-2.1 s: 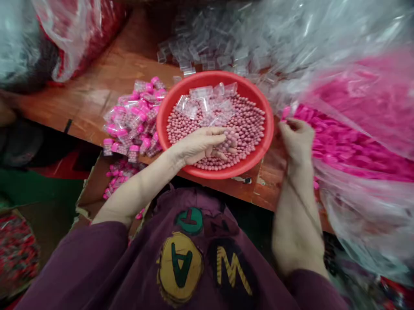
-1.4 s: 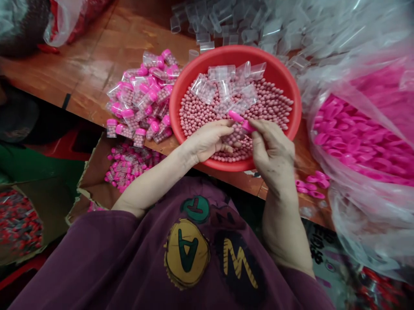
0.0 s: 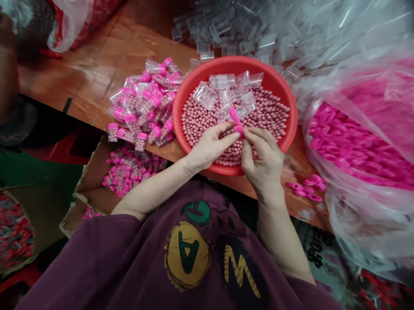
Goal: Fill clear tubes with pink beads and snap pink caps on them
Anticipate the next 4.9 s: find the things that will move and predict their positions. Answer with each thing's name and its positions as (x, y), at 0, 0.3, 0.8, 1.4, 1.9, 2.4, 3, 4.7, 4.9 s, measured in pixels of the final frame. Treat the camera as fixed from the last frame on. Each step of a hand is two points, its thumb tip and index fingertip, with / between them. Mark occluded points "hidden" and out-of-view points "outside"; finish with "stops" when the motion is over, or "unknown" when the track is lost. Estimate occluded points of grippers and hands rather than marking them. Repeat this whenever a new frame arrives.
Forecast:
clear plastic tube: (232, 136) (243, 164) (238, 152) (234, 137) (236, 139) hidden hidden hidden hidden
pink flip-top cap: (238, 127) (257, 162) (249, 147) (242, 128) (241, 130) hidden hidden hidden hidden
left hand: (243, 131)/(244, 128) (264, 173)/(257, 167) (261, 144)/(248, 149) (243, 128)/(243, 130) (250, 133)/(245, 138) (183, 109)/(182, 93) (226, 117)/(220, 126) (246, 136)/(247, 126) (245, 134)/(246, 125)
right hand: (246, 142)/(238, 134) (251, 99)/(230, 122) (252, 112)/(229, 124) (272, 112)/(239, 118) (226, 143)/(234, 120) (237, 118)/(233, 113) (295, 172)/(291, 163) (265, 140)/(261, 142) (278, 139)/(283, 143)

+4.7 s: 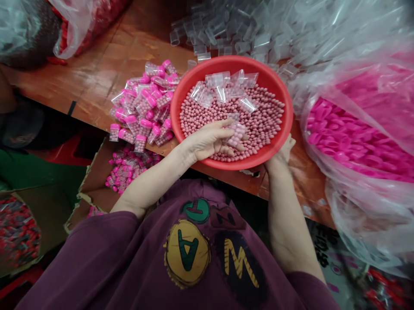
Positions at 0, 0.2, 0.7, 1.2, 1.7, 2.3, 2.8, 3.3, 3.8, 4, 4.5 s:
clear plastic tube: (237, 135) (235, 135) (235, 131) (228, 132) (233, 137) (233, 140) hidden hidden hidden hidden hidden
pink plastic cap: hidden hidden (242, 122) (234, 125) (238, 127) (237, 131) hidden hidden hidden hidden hidden
clear plastic tube: hidden hidden hidden hidden (233, 117) (233, 117) (230, 122) (232, 128) (233, 135) (236, 135) (236, 134)
left hand: (241, 131)/(242, 122) (240, 129)/(241, 121) (241, 127)/(243, 124) (239, 124)/(239, 121) (245, 127)/(241, 126) (244, 135)/(233, 121) (150, 104)/(136, 80) (222, 142)/(228, 144) (224, 130)/(225, 133) (226, 131)/(226, 136) (234, 133)/(239, 136)
right hand: (262, 136)/(258, 139) (275, 135)/(280, 138) (246, 127)/(241, 123) (241, 134)/(232, 128) (222, 143)/(232, 121) (225, 140)/(234, 125) (229, 126)/(226, 113) (225, 144)/(227, 128) (276, 155)/(272, 155) (270, 160)/(270, 156) (274, 160)/(278, 161)

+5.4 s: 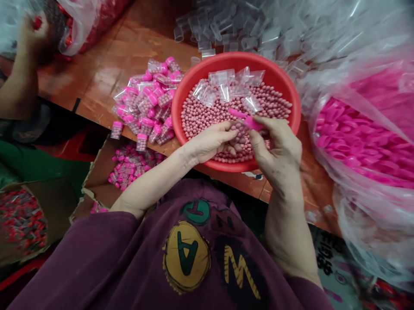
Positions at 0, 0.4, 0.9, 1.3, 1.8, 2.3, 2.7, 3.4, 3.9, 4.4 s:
clear plastic tube: (240, 133) (239, 131) (240, 131) (235, 134) (237, 165) (234, 146) hidden hidden hidden hidden
pink flip-top cap: (248, 121) (245, 121) (246, 123) (241, 126) (251, 167) (249, 139) (241, 131) hidden hidden hidden
clear plastic tube: hidden hidden hidden hidden hidden hidden hidden (255, 103) (263, 118) (273, 136)
left hand: (245, 131)/(245, 130) (250, 128)/(247, 132) (248, 128)/(249, 131) (251, 128)/(246, 135) (262, 175)/(247, 173) (261, 131)/(242, 146) (257, 130)/(246, 143) (244, 91)/(234, 93) (233, 120)/(232, 121) (271, 146)/(272, 137)
right hand: (252, 131)/(247, 120) (257, 125)/(247, 118) (258, 127)/(247, 123) (249, 133)/(238, 129) (224, 94)/(214, 127) (259, 96)/(221, 108) (262, 107)/(243, 99) (244, 112)/(249, 102) (315, 126)/(305, 126) (292, 139)/(298, 133)

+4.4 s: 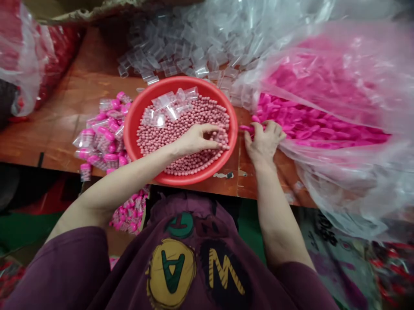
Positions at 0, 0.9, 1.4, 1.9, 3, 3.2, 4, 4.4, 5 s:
clear plastic tube: (219, 138) (191, 142) (192, 144) (190, 140) (189, 138) (189, 138) (182, 151) (188, 164) (190, 158)
pink flip-top cap: (246, 129) (212, 119) (193, 131) (202, 128) (187, 130) (188, 130) (189, 145) (197, 160) (199, 151)
left hand: (219, 147)/(219, 138) (193, 149)/(194, 138) (195, 145)/(192, 144) (190, 135)/(191, 139) (192, 136)/(193, 132) (192, 137)/(192, 134) (194, 157)/(195, 152) (201, 157)/(196, 161) (204, 146)/(200, 153)
right hand: (245, 132)/(249, 125) (215, 132)/(216, 117) (202, 137)/(197, 137) (207, 135)/(204, 126) (193, 133)/(192, 131) (191, 135)/(190, 134) (190, 115)/(190, 126) (161, 130)/(168, 140) (190, 110)/(183, 126)

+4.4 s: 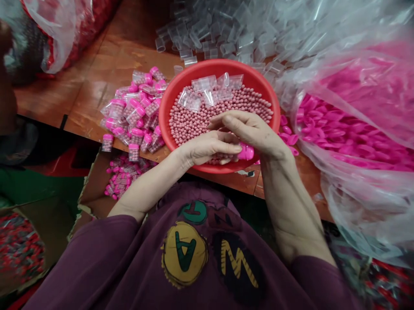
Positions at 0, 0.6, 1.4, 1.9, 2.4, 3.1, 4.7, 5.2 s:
clear plastic tube: (232, 154) (233, 148) (228, 137) (187, 138) hidden hidden hidden hidden
pink flip-top cap: (246, 152) (244, 143) (231, 126) (187, 126) hidden hidden hidden hidden
clear plastic tube: hidden hidden hidden hidden (192, 103) hidden (223, 133) (223, 132)
pink plastic cap: hidden hidden hidden hidden hidden hidden (242, 115) (230, 123)
left hand: (255, 149)/(237, 153) (260, 138)/(243, 146) (240, 126)/(234, 125) (191, 124)/(190, 119) (185, 106)/(186, 102) (211, 122)/(213, 122) (223, 125)/(230, 124) (225, 124)/(227, 125)
right hand: (220, 112)/(212, 126) (251, 97)/(228, 114) (218, 140)/(228, 123) (181, 142)/(186, 123) (210, 105)/(209, 106) (277, 137)/(271, 130) (243, 115)/(238, 109) (232, 123)/(229, 118)

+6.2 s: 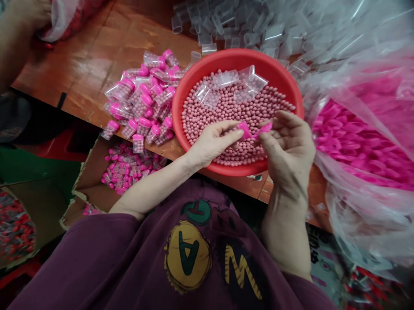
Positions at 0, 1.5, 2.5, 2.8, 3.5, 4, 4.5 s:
clear plastic tube: hidden hidden (238, 123) (262, 132) (249, 132) (240, 128) (244, 128)
pink plastic cap: hidden hidden hidden (305, 143) (268, 116) (256, 124) hidden
left hand: (250, 127)/(248, 127) (227, 114)/(226, 119) (232, 125)/(236, 125) (255, 139)/(261, 136) (255, 133)/(255, 125) (241, 129)/(243, 122) (243, 126)/(240, 123)
right hand: (257, 133)/(261, 115) (246, 110)/(239, 100) (315, 142)/(312, 138) (301, 143)/(303, 139) (262, 119)/(260, 111) (255, 125)/(253, 120) unknown

